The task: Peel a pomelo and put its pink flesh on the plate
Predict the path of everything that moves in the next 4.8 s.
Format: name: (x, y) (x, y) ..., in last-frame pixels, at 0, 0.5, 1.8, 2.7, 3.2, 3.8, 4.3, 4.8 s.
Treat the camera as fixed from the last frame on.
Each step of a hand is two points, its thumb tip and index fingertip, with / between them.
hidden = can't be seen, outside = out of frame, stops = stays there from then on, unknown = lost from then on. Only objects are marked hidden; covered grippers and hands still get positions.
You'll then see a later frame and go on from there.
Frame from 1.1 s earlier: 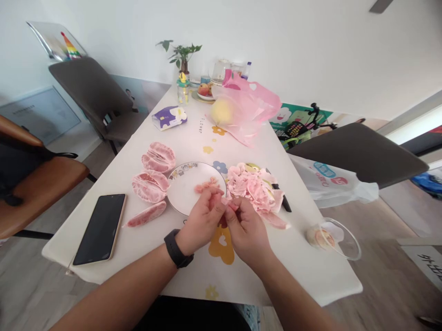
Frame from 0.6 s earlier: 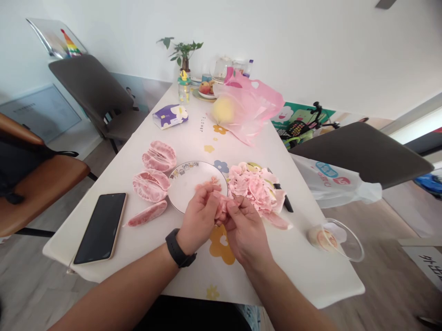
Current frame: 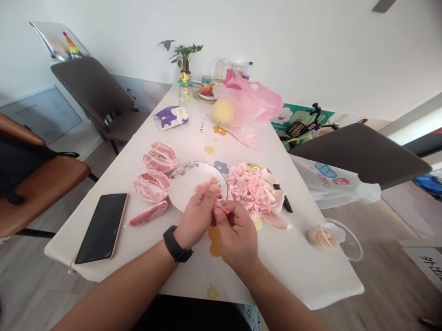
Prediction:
small pink pomelo piece: (219, 208) (220, 208) (221, 202) (224, 205) (227, 201) (226, 199) (229, 204) (218, 189)
left hand: (216, 185)/(221, 201) (220, 183)/(223, 200) (219, 187)/(227, 191) (227, 191)/(225, 208) (230, 196)/(228, 198) (230, 194)/(226, 197) (230, 199)/(222, 210) (222, 186)/(216, 197)
right hand: (217, 207)/(219, 216) (225, 201)/(232, 213) (217, 209)/(219, 194) (222, 206)/(219, 200) (232, 194)/(233, 196) (231, 194)/(227, 192) (237, 200)/(230, 199) (216, 194)/(215, 189)

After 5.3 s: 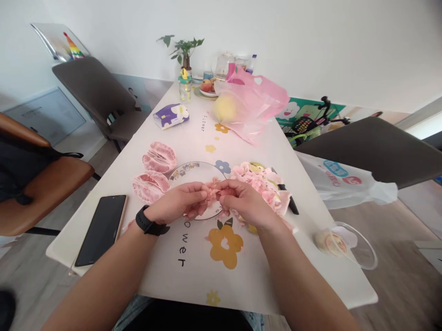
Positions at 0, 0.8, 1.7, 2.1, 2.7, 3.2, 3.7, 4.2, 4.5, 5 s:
small pink pomelo piece: (213, 194) (219, 189) (219, 188) (219, 188) (272, 172) (284, 170) (262, 176) (229, 186) (222, 191) (219, 192)
left hand: (211, 192)/(207, 201) (217, 192)/(217, 182) (211, 188)/(212, 192) (209, 184)/(207, 190) (242, 189)/(246, 193) (247, 187)/(256, 191) (214, 183)/(216, 177) (227, 197)/(225, 173) (221, 197)/(224, 186) (217, 194)/(220, 191)
right hand: (219, 199)/(212, 192) (221, 194)/(219, 184) (228, 193)/(218, 186) (230, 194)/(219, 186) (270, 174)/(273, 163) (281, 172)/(284, 162) (261, 179)/(261, 168) (233, 187)/(230, 175) (226, 193)/(222, 184) (221, 193)/(218, 188)

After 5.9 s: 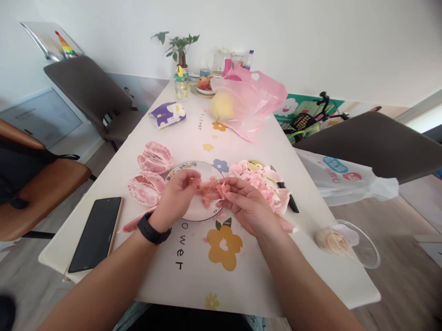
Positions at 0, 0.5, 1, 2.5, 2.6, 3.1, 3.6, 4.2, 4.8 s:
small pink pomelo piece: (222, 188) (219, 188) (214, 188) (215, 199) (215, 198) (215, 196) (212, 192) (206, 190) (205, 188)
left hand: (197, 185)/(201, 177) (216, 195)/(221, 185) (210, 194)/(213, 190) (218, 205)/(213, 202) (218, 205)/(212, 201) (219, 203)/(211, 200) (216, 196)/(208, 195) (205, 191)/(205, 184) (213, 190)/(207, 186)
right hand: (223, 190)/(223, 181) (218, 191)/(217, 176) (212, 197)/(210, 189) (217, 197)/(211, 201) (218, 196)/(210, 199) (215, 194)/(210, 200) (213, 188)/(210, 192) (213, 187)/(213, 184) (208, 190)/(205, 187)

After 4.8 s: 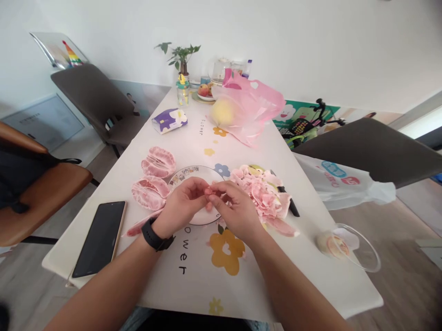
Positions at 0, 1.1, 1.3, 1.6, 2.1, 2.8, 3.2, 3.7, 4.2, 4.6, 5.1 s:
small pink pomelo piece: (209, 192) (213, 196) (213, 198) (215, 192) (214, 194) (215, 198) (212, 199) (213, 200) (217, 199) (227, 190) (219, 196)
left hand: (216, 194)/(211, 190) (214, 200)/(216, 197) (210, 198)/(212, 197) (212, 192)/(211, 188) (216, 197)/(216, 192) (218, 203)/(219, 204) (215, 197)/(216, 197) (216, 200)/(216, 200) (218, 198)/(219, 198) (203, 190)/(204, 184) (220, 201)/(223, 191)
right hand: (212, 194)/(208, 191) (213, 200)/(218, 206) (215, 200)/(221, 208) (222, 194)/(228, 200) (220, 196)/(217, 197) (217, 204)/(224, 211) (216, 201)/(218, 208) (216, 205)/(218, 211) (219, 199)/(226, 203) (227, 188)/(230, 194) (217, 195)/(222, 200)

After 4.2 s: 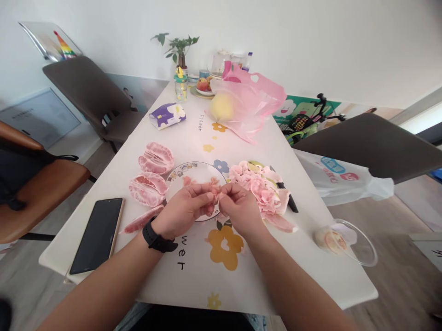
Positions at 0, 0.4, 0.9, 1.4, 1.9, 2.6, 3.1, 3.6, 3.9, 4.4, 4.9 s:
small pink pomelo piece: (216, 195) (226, 186) (217, 192) (216, 193) (242, 180) hidden hidden hidden hidden hidden hidden
long pink pomelo segment: (139, 221) (139, 221) (139, 221) (139, 221) (139, 221) (139, 221) (153, 218) (193, 245) (221, 214) (223, 209) (211, 213)
left hand: (216, 194)/(218, 194) (202, 186)/(203, 180) (218, 197)/(221, 187) (214, 196)/(215, 198) (203, 184)/(203, 182) (206, 190)/(208, 191) (151, 219)/(147, 219) (179, 227)/(181, 220) (206, 206)/(206, 194) (220, 206)/(214, 212) (213, 210)/(206, 217)
right hand: (218, 195)/(224, 199) (225, 184)/(229, 190) (216, 191)/(221, 196) (215, 194)/(218, 198) (243, 181)/(242, 183) (269, 178)/(263, 178) (268, 175)/(266, 161) (202, 225)/(194, 219) (217, 210)/(214, 220) (220, 216)/(225, 222) (214, 221)/(217, 223)

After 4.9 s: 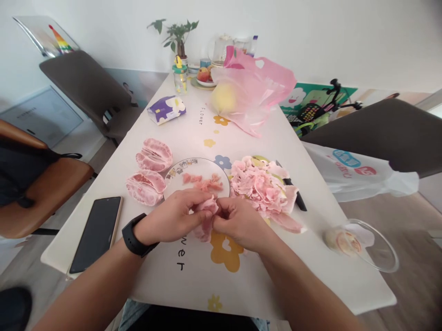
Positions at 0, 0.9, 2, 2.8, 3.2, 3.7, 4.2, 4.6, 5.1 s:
long pink pomelo segment: (206, 217) (209, 214) (200, 220) (198, 218) (201, 215) (209, 212) (185, 195) (190, 199) (200, 202)
left hand: (212, 211)/(204, 218) (215, 200)/(217, 182) (217, 196)/(215, 210) (213, 194)/(219, 206) (212, 194)/(224, 203) (218, 212)/(224, 208) (195, 187)/(203, 191) (189, 178)/(205, 190) (203, 185)/(209, 197)
right hand: (213, 222)/(217, 224) (216, 214)/(220, 223) (225, 214)/(227, 219) (220, 196)/(225, 207) (227, 190)/(231, 198) (228, 187)/(239, 195) (231, 192)/(238, 202) (264, 177)/(263, 175) (218, 204)/(213, 196)

